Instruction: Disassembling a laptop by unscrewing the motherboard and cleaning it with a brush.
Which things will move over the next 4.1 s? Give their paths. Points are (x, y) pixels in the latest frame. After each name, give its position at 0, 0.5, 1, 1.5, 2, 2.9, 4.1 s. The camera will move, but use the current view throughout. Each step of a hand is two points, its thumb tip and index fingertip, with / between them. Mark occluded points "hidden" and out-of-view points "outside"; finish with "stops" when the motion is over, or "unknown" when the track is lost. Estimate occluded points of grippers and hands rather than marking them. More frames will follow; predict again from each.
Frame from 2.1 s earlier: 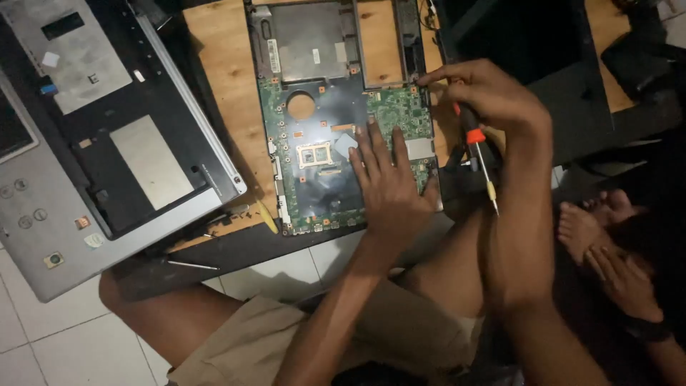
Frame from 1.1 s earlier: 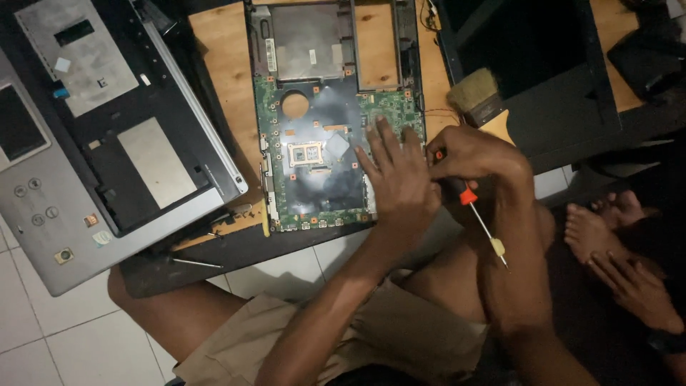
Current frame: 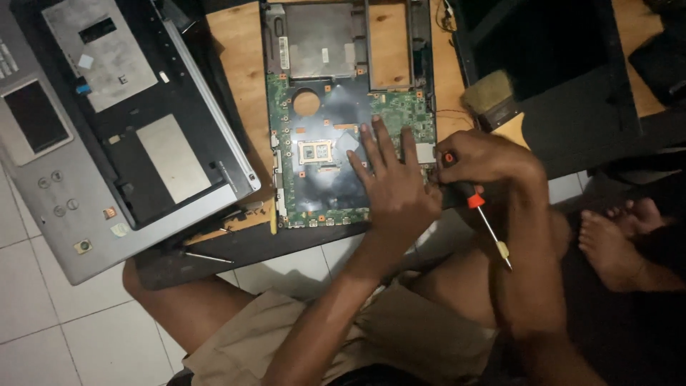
orange and black screwdriver: (476, 200) (475, 200) (477, 201) (475, 201) (477, 200) (483, 226) (457, 241)
left hand: (425, 189)/(406, 129) (440, 188)/(412, 125) (442, 189)/(422, 132) (422, 160)/(436, 141) (427, 163)/(441, 144) (440, 160)/(437, 136) (379, 101)/(409, 82)
right hand: (438, 173)/(446, 173) (435, 170)/(445, 170) (442, 183)/(443, 180) (444, 180)/(444, 180) (443, 181)/(446, 182) (439, 198)/(440, 198) (431, 196)/(444, 210)

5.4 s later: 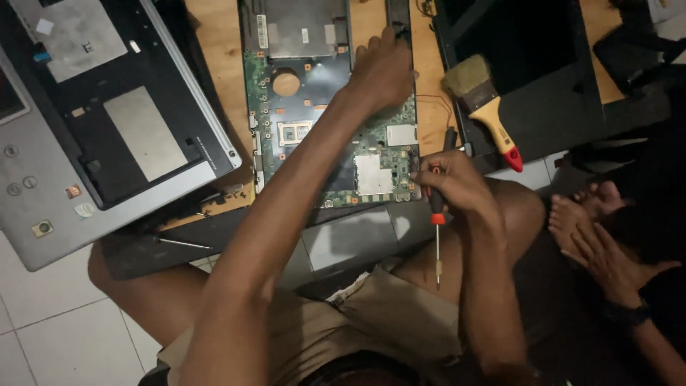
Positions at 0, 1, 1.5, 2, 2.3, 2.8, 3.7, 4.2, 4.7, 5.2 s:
orange and black screwdriver: (438, 219) (427, 200) (425, 196) (436, 204) (445, 224) (403, 237) (398, 237) (473, 189) (452, 181) (425, 177)
black laptop bottom case: (327, 39) (320, 36) (316, 40) (311, 41) stops
left hand: (415, 74)/(404, 65) (401, 64)/(398, 61) (393, 70)/(402, 56) (398, 60)/(401, 50) (397, 63)/(398, 53) (382, 54)/(390, 61) (385, 55)/(387, 56) (383, 57)/(389, 55) (386, 58)/(390, 59) (379, 66)/(390, 54)
right hand: (412, 175)/(419, 192) (411, 154)/(424, 155) (412, 154)/(412, 147) (409, 162)/(417, 155) (412, 190)/(412, 185) (410, 192)/(410, 177) (417, 195)/(422, 185) (534, 143)/(543, 149) (497, 131)/(504, 134) (434, 129)/(436, 139)

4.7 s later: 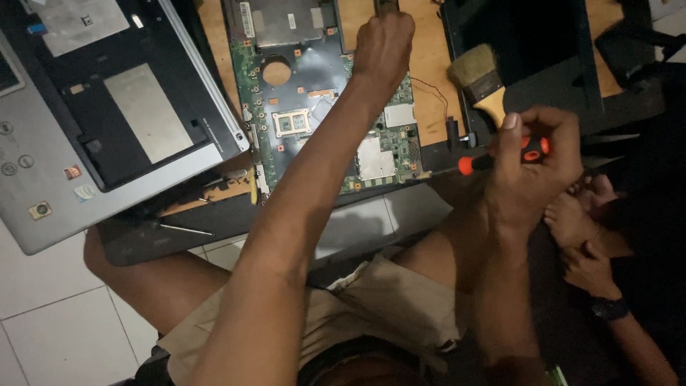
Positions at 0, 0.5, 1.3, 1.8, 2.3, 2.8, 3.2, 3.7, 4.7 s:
orange and black screwdriver: (466, 165) (439, 160) (467, 219) (456, 218) (423, 181) (421, 173) (421, 173) (427, 183) (433, 187)
green laptop motherboard: (326, 113) (326, 113) (326, 113) (326, 113) (327, 112) (334, 113) (336, 117) (337, 114) (340, 113)
left hand: (394, 43)/(399, 44) (387, 50)/(399, 39) (386, 49)/(398, 43) (392, 39)/(395, 40) (393, 37)/(390, 44) (417, 76)/(421, 49) (303, 226)/(309, 213) (268, 209)/(273, 209) (281, 203)/(278, 213)
right hand: (515, 114)/(522, 117) (451, 111)/(452, 122) (491, 223)/(493, 225) (459, 170)/(450, 151) (423, 133)/(416, 127) (421, 133)/(419, 129) (420, 122)/(422, 129) (407, 142)/(419, 128) (409, 145)/(429, 123)

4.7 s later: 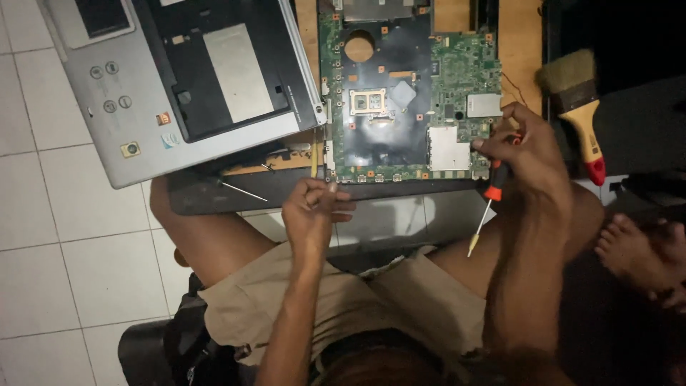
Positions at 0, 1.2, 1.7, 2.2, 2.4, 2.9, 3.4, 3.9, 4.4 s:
left hand: (335, 183)/(331, 192) (358, 177)/(385, 189) (354, 177)/(383, 186) (355, 179)/(383, 188) (363, 202)/(368, 210) (291, 153)/(297, 150) (287, 157)/(291, 153) (288, 158)/(302, 154) (284, 177)/(316, 149)
right hand: (476, 145)/(502, 126) (478, 134)/(508, 141) (478, 134)/(499, 141) (479, 130)/(503, 141) (478, 132)/(501, 140) (474, 132)/(500, 140) (473, 132)/(499, 141) (473, 132)/(504, 142) (473, 132)/(505, 141)

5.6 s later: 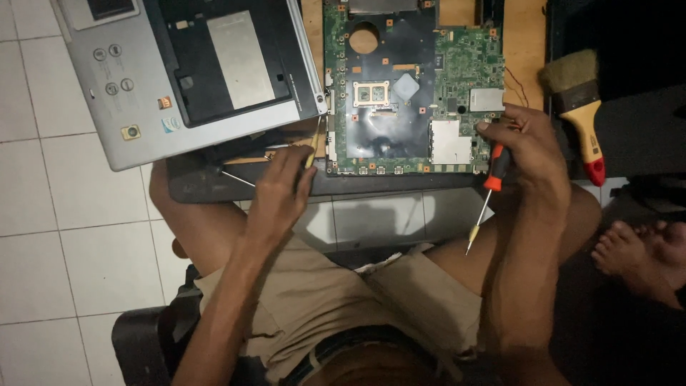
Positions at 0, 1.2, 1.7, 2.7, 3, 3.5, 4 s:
thin yellow-handled tool: (312, 151) (340, 169) (346, 162) (351, 166) (351, 177) (362, 204) (367, 210)
left hand: (312, 169)/(312, 152) (325, 172)/(339, 163) (327, 167)/(348, 153) (344, 157)/(358, 155) (338, 191)/(349, 181) (364, 251)/(374, 242) (378, 269)/(385, 251)

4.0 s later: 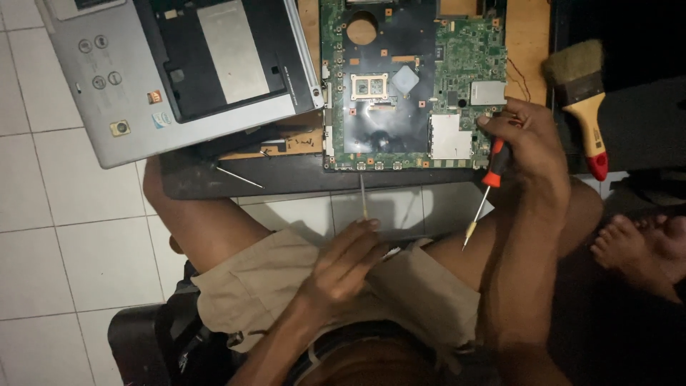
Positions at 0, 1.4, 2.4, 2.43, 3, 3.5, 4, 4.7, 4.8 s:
thin yellow-handled tool: (364, 206) (314, 177) (312, 162) (312, 162) (340, 168) (342, 181) (341, 194) stops
left hand: (375, 266)/(383, 247) (313, 172)/(326, 166) (315, 161)/(326, 154) (316, 161)/(326, 154) (326, 172)/(345, 162) (334, 206)/(353, 204) (345, 230)/(354, 234) (347, 237)/(355, 235) (349, 238)/(354, 234)
right hand: (479, 121)/(513, 132) (478, 122)/(516, 131) (479, 121)/(510, 132) (479, 121)/(509, 132) (480, 125)/(483, 118) (482, 124)/(484, 114) (479, 123)/(497, 130) (481, 121)/(510, 132) (481, 122)/(510, 133)

